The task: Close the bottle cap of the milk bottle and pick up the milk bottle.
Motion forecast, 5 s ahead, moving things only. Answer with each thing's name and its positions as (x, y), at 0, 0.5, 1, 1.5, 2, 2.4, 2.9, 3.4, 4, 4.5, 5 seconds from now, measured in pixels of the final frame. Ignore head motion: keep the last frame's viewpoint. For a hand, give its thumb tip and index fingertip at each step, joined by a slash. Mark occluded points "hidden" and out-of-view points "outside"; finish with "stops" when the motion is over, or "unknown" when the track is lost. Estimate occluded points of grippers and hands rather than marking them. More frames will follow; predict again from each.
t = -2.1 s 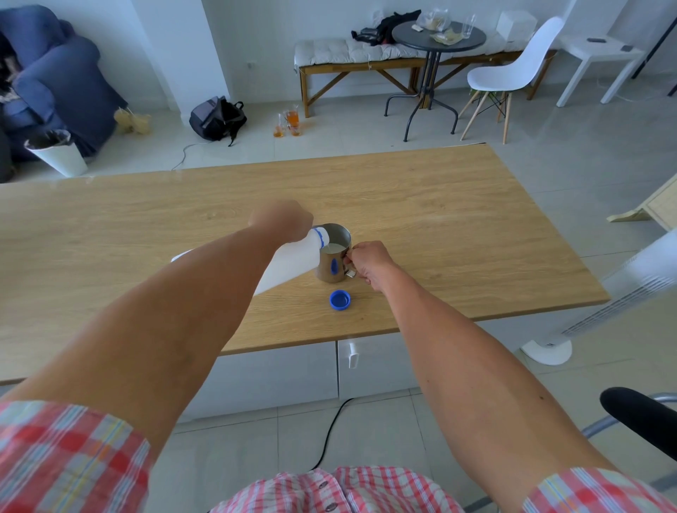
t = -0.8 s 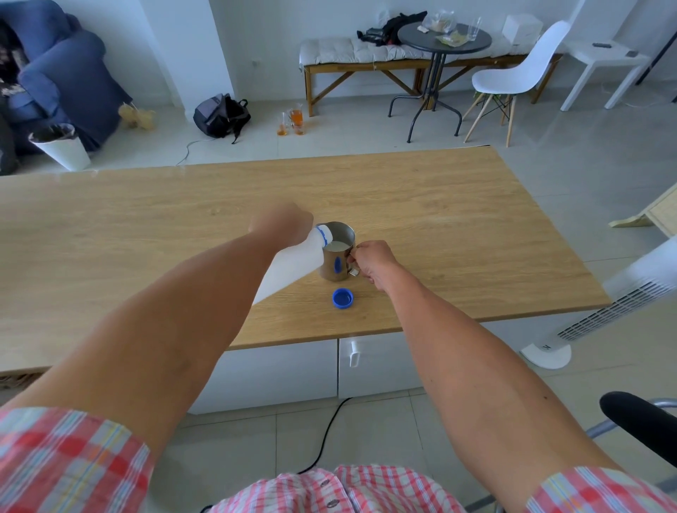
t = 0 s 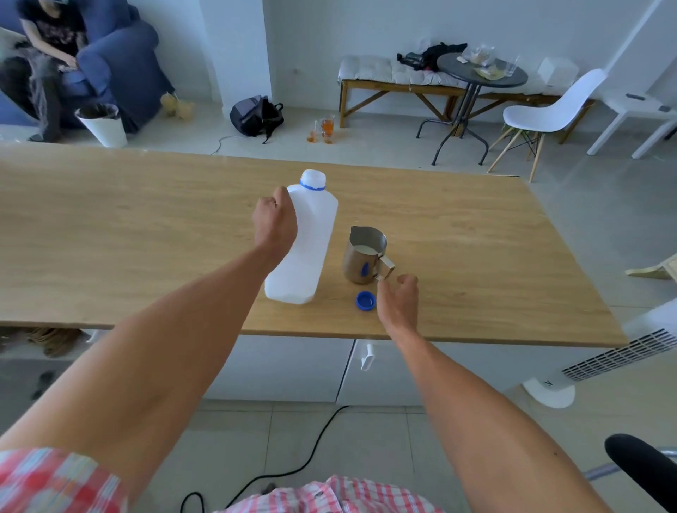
white plastic milk bottle: (303, 241) (295, 246) (294, 251) (294, 253) (296, 253) (293, 253) (296, 256) (294, 253) (293, 246) (286, 234) (192, 293)
blue bottle cap: (365, 301) (367, 300) (319, 194) (291, 196) (289, 200) (283, 195) (280, 196) (289, 201) (288, 188) (272, 176) (144, 235)
left hand: (281, 198)/(278, 212) (263, 225)/(266, 246) (262, 229)/(269, 248) (263, 230)/(270, 249) (265, 230)/(275, 249) (264, 229)/(272, 249) (259, 228)/(267, 247) (265, 229)/(263, 244) (261, 222)/(253, 235) (253, 203)/(253, 226) (129, 274)/(163, 299)
right hand: (382, 281)/(394, 282) (355, 305)/(364, 304) (306, 202)/(323, 188) (284, 209)/(301, 197) (292, 212)/(287, 201) (272, 198)/(298, 200) (273, 196)/(295, 200) (326, 195)/(323, 213) (319, 252)/(303, 261) (313, 239)/(292, 252) (222, 290)/(210, 312)

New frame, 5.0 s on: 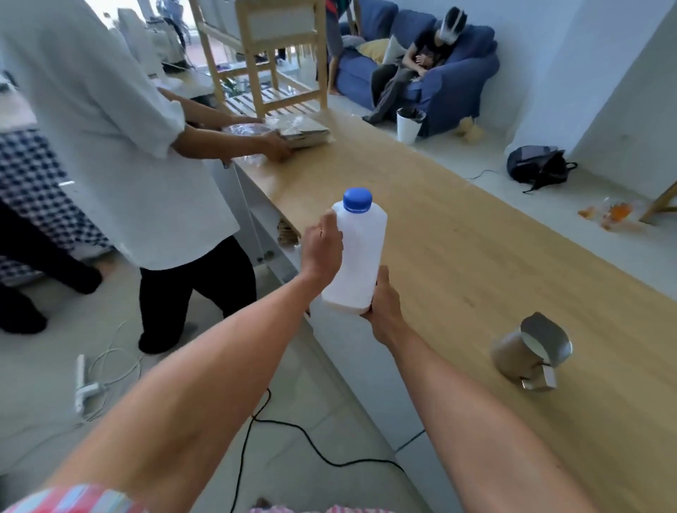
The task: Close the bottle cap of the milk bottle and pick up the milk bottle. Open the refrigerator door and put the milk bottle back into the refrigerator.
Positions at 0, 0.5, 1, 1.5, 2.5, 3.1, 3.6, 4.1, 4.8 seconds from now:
white plastic milk bottle: (355, 256) (154, 278) outside outside hidden hidden hidden hidden outside
blue bottle cap: (358, 199) (123, 212) outside outside hidden hidden hidden hidden outside
left hand: (331, 216)/(334, 243) (94, 242)/(105, 272) outside outside unknown
right hand: (375, 271)/(357, 280) (197, 273)/(186, 293) outside outside outside unknown

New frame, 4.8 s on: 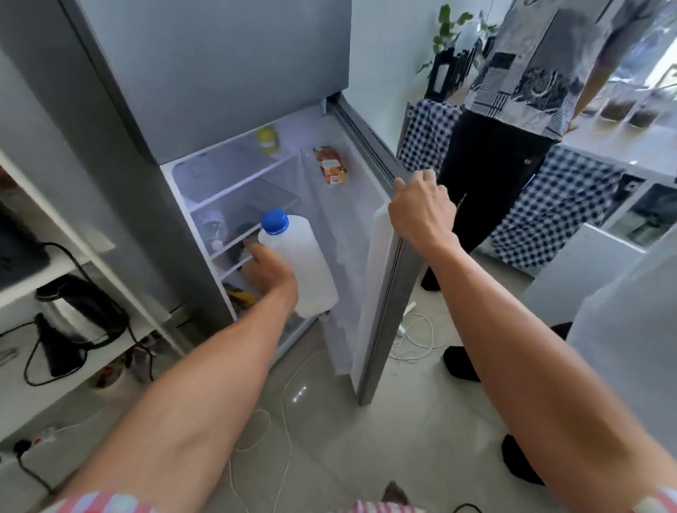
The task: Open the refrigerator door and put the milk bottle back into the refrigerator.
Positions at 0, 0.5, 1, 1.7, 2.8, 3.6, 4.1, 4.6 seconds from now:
white plastic milk bottle: (300, 264) (343, 259) (363, 273) (372, 275) hidden hidden hidden hidden
blue bottle cap: (275, 221) (310, 238) (345, 244) (374, 240) hidden hidden hidden hidden
grey lower refrigerator door: (365, 254) (384, 233) (388, 220) (388, 229) (305, 249) (320, 223) (311, 221) (312, 219)
left hand: (252, 247)/(273, 247) (303, 257)/(316, 253) (335, 267)/(346, 268) (340, 252)/(346, 256) (205, 205)/(222, 223) (246, 192)/(213, 174) (230, 181)/(196, 167) (229, 178)/(195, 162)
right hand: (407, 181)/(415, 184) (431, 174)/(438, 175) (437, 172)/(447, 167) (434, 174)/(441, 179) (297, 185)/(288, 166) (276, 186)/(258, 154) (265, 181)/(244, 147) (263, 175)/(247, 142)

